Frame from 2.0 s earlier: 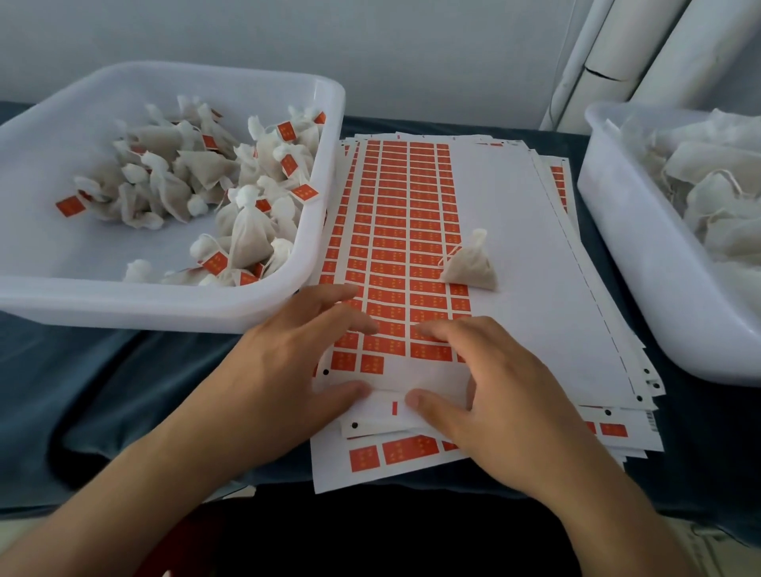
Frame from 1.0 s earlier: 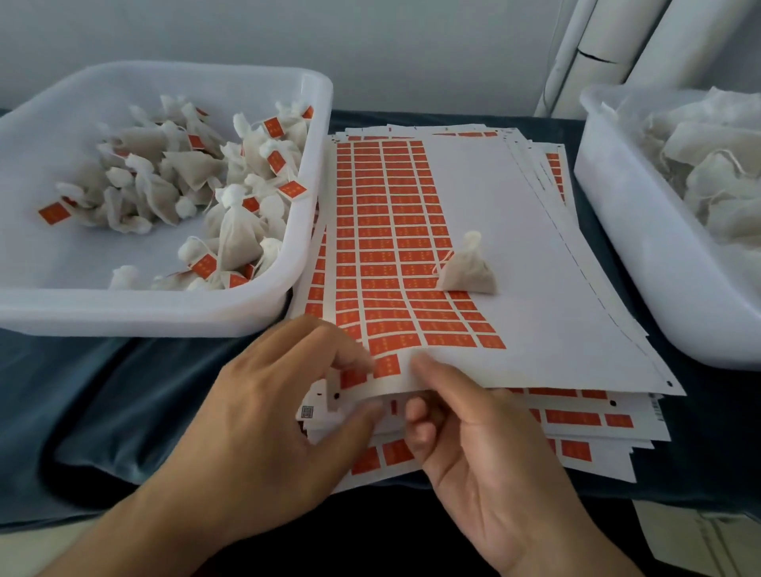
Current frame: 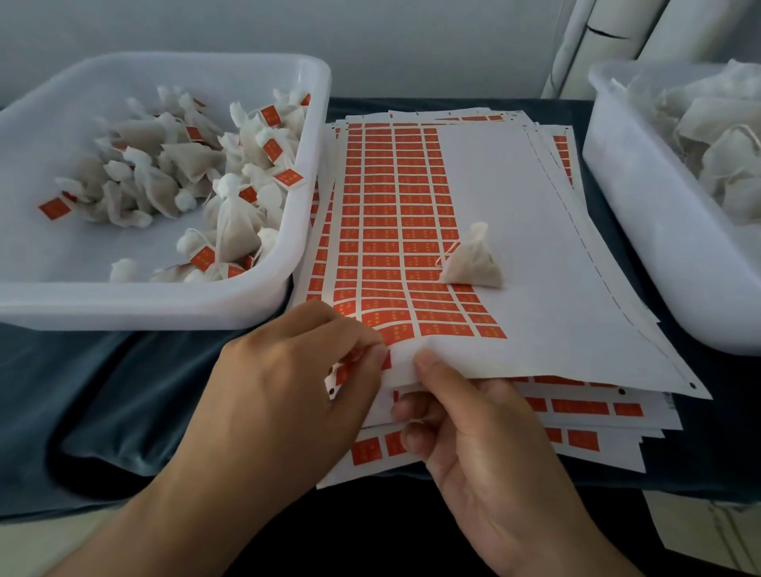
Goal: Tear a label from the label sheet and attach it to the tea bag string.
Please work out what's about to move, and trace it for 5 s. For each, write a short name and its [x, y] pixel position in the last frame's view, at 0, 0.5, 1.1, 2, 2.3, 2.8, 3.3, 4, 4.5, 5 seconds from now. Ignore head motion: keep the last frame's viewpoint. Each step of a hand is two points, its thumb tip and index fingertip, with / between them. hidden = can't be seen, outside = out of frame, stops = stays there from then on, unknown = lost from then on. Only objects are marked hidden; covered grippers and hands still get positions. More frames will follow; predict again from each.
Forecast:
top sheet of orange labels: [459, 236] [459, 237] [467, 238] [476, 253] stops
white tea bag with string: [472, 262] [472, 262] [472, 262] [472, 262] [472, 262] [472, 262] [495, 264] [482, 250] [491, 272] [493, 270]
small orange label: [363, 365] [365, 368] [344, 342] hidden hidden [498, 166] [495, 168] [509, 148] [485, 191] [487, 193]
left hand: [389, 352]/[377, 350] [395, 362]/[386, 357] [375, 328]/[358, 338] [479, 182]/[467, 184] [476, 181]/[461, 180] [482, 198]/[472, 197] [482, 194]/[471, 256] [478, 190]/[483, 160] [492, 214]/[505, 169] [495, 195]/[508, 170]
right hand: [417, 356]/[406, 331] [413, 356]/[405, 342] [422, 364]/[405, 341] [505, 135]/[478, 169] [482, 154]/[467, 184] [507, 163]/[508, 159] [503, 167]/[505, 163] [525, 147]/[519, 137] [500, 187]/[518, 174] [494, 192]/[521, 180]

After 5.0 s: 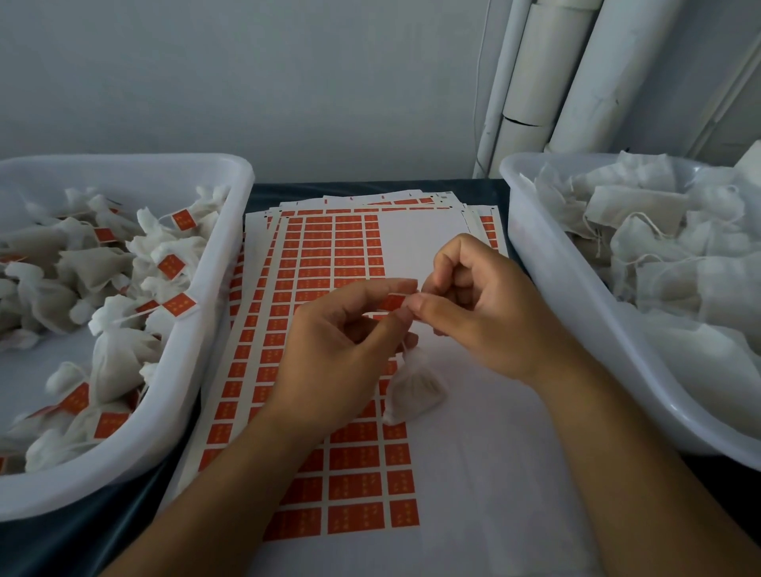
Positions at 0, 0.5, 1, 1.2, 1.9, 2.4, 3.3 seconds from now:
white tea bag with string: [413, 390] [407, 390] [407, 388] [411, 392] [388, 384] [392, 393] [384, 392]
small orange label: [401, 303] [397, 304] [395, 301] [397, 298] [414, 295] [405, 291] [404, 301]
left hand: [408, 306]/[419, 281] [401, 304]/[395, 252] [413, 307]/[396, 254] [420, 313]/[395, 251] [411, 308]/[404, 268] [418, 296]/[396, 258] [396, 295]/[399, 287]
right hand: [410, 300]/[434, 289] [406, 297]/[407, 269] [403, 290]/[404, 290] [404, 281]/[402, 282] [420, 280]/[419, 276] [409, 279]/[410, 268] [403, 282]/[417, 259]

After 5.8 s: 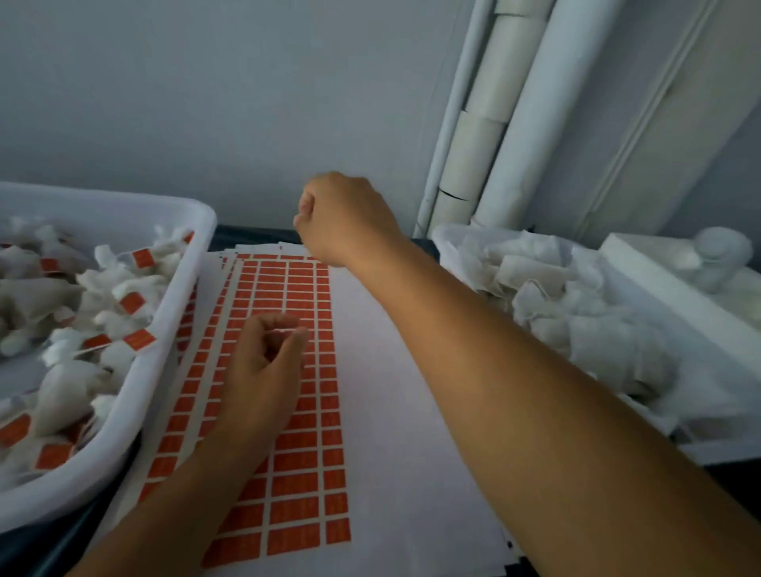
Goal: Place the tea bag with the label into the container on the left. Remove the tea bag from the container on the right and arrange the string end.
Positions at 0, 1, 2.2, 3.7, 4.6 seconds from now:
white tea bag with string: hidden hidden [270, 303] [339, 376] [311, 392]
left hand: [296, 323]/[298, 320] [311, 332]/[306, 329] [279, 293]/[272, 274] [378, 391]/[360, 371] [319, 339]/[354, 363]
right hand: [307, 218]/[307, 217] [478, 278]/[478, 278] [293, 272]/[291, 286] [359, 285]/[357, 268] [311, 337]/[298, 333]

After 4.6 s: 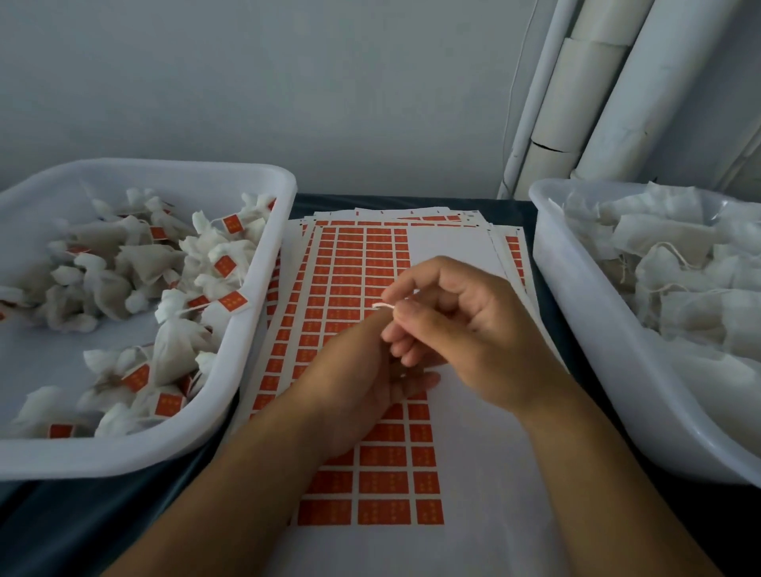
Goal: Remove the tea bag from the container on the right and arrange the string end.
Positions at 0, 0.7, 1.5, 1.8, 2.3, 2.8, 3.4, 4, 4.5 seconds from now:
white tea bag with string: [398, 363] [366, 292] [401, 326] [405, 340] [411, 362] [404, 364] [416, 338] [423, 324] [435, 320]
left hand: [405, 307]/[443, 335] [361, 279]/[390, 303] [430, 337]/[406, 372] [422, 331]/[447, 370] [387, 303]/[419, 342] [381, 296]/[408, 323] [377, 274]/[408, 301] [412, 298]/[434, 314] [410, 299]/[427, 311]
right hand: [400, 304]/[386, 299] [433, 283]/[415, 277] [414, 279]/[400, 262] [394, 301]/[371, 274] [400, 319]/[399, 318] [393, 338]/[380, 316] [395, 308]/[393, 302] [419, 285]/[405, 289] [428, 279]/[415, 286]

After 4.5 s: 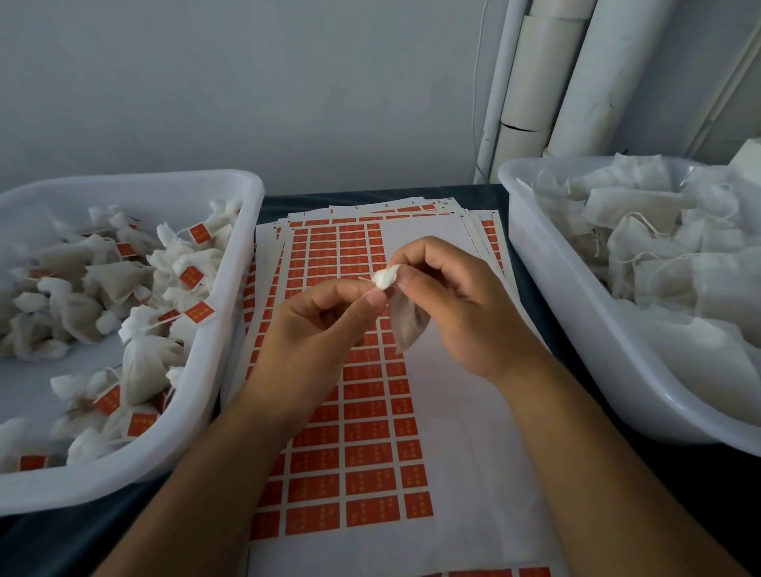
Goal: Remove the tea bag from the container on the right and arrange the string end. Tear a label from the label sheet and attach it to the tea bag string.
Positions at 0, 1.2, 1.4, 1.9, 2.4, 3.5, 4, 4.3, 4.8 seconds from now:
white tea bag with string: [405, 312] [398, 324] [396, 330] [400, 319] [395, 313] [395, 346] [403, 375] [397, 389] [397, 389]
small orange label: hidden hidden hidden hidden hidden [401, 527] [401, 527] [401, 527] [387, 483]
left hand: [378, 293]/[397, 303] [370, 296]/[362, 280] [370, 298]/[360, 292] [353, 300]/[370, 325] [333, 295]/[333, 288] [335, 294]/[347, 307] outside/[419, 523] outside/[399, 536] [356, 514]/[353, 497]
right hand: [395, 271]/[384, 279] [382, 280]/[374, 307] [377, 285]/[368, 304] [379, 276]/[382, 282] [374, 281]/[373, 240] [368, 331]/[378, 307] [391, 392]/[409, 317] [397, 445]/[413, 366] [430, 568]/outside

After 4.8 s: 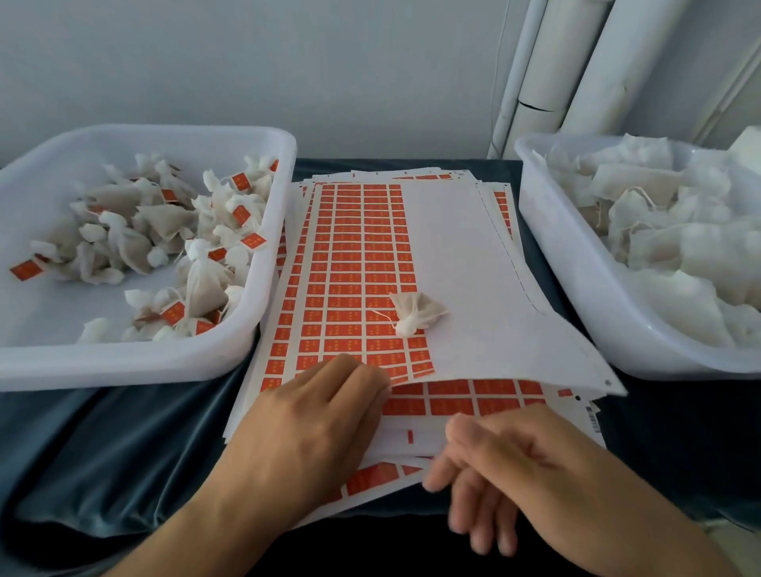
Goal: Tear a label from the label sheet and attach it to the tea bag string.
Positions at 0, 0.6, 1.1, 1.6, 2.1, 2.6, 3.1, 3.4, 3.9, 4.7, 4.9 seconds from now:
top sheet of orange labels: [420, 285] [417, 289] [421, 289] [420, 297] stops
white tea bag with string: [416, 313] [416, 313] [416, 313] [416, 313] [416, 313] [416, 313] [416, 313] [436, 325] [435, 324] [430, 310] [428, 304]
small orange label: [411, 377] [410, 373] [414, 373] [383, 347] [406, 274] [406, 259] [407, 247] [401, 259] [405, 254] [408, 249] [411, 245]
left hand: [388, 394]/[382, 389] [444, 390]/[428, 353] [436, 372]/[433, 382] [383, 319]/[378, 339] [405, 276]/[396, 276] [404, 283]/[398, 267] [392, 316]/[399, 294] [405, 305]/[420, 332] [409, 311]/[422, 310] [414, 311]/[426, 316] [420, 300]/[420, 286]
right hand: [454, 401]/[420, 461] [441, 374]/[441, 354] [453, 377]/[447, 341] [460, 384]/[438, 395] [413, 247]/[406, 262] [394, 241]/[394, 255] [419, 237]/[417, 248] [416, 244]/[413, 255] [421, 242]/[417, 251] [425, 238]/[418, 246] [424, 237]/[421, 241]

